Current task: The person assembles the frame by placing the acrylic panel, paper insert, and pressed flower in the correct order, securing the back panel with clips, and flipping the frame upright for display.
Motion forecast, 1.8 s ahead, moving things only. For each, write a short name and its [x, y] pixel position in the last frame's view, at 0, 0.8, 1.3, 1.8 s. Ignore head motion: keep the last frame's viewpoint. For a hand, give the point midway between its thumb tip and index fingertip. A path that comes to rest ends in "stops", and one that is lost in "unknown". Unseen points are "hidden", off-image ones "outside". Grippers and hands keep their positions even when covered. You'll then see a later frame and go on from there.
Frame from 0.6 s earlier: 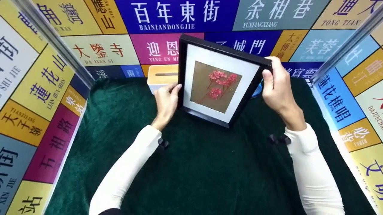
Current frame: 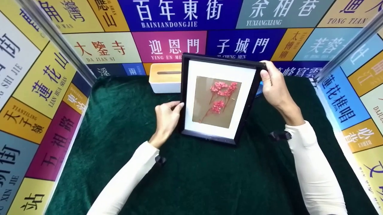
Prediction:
black picture frame with pressed red flowers: [218, 99] [219, 109] [214, 121] [205, 131]
left hand: [187, 99] [187, 113] [182, 127] [175, 137]
right hand: [263, 65] [261, 70] [253, 77] [245, 85]

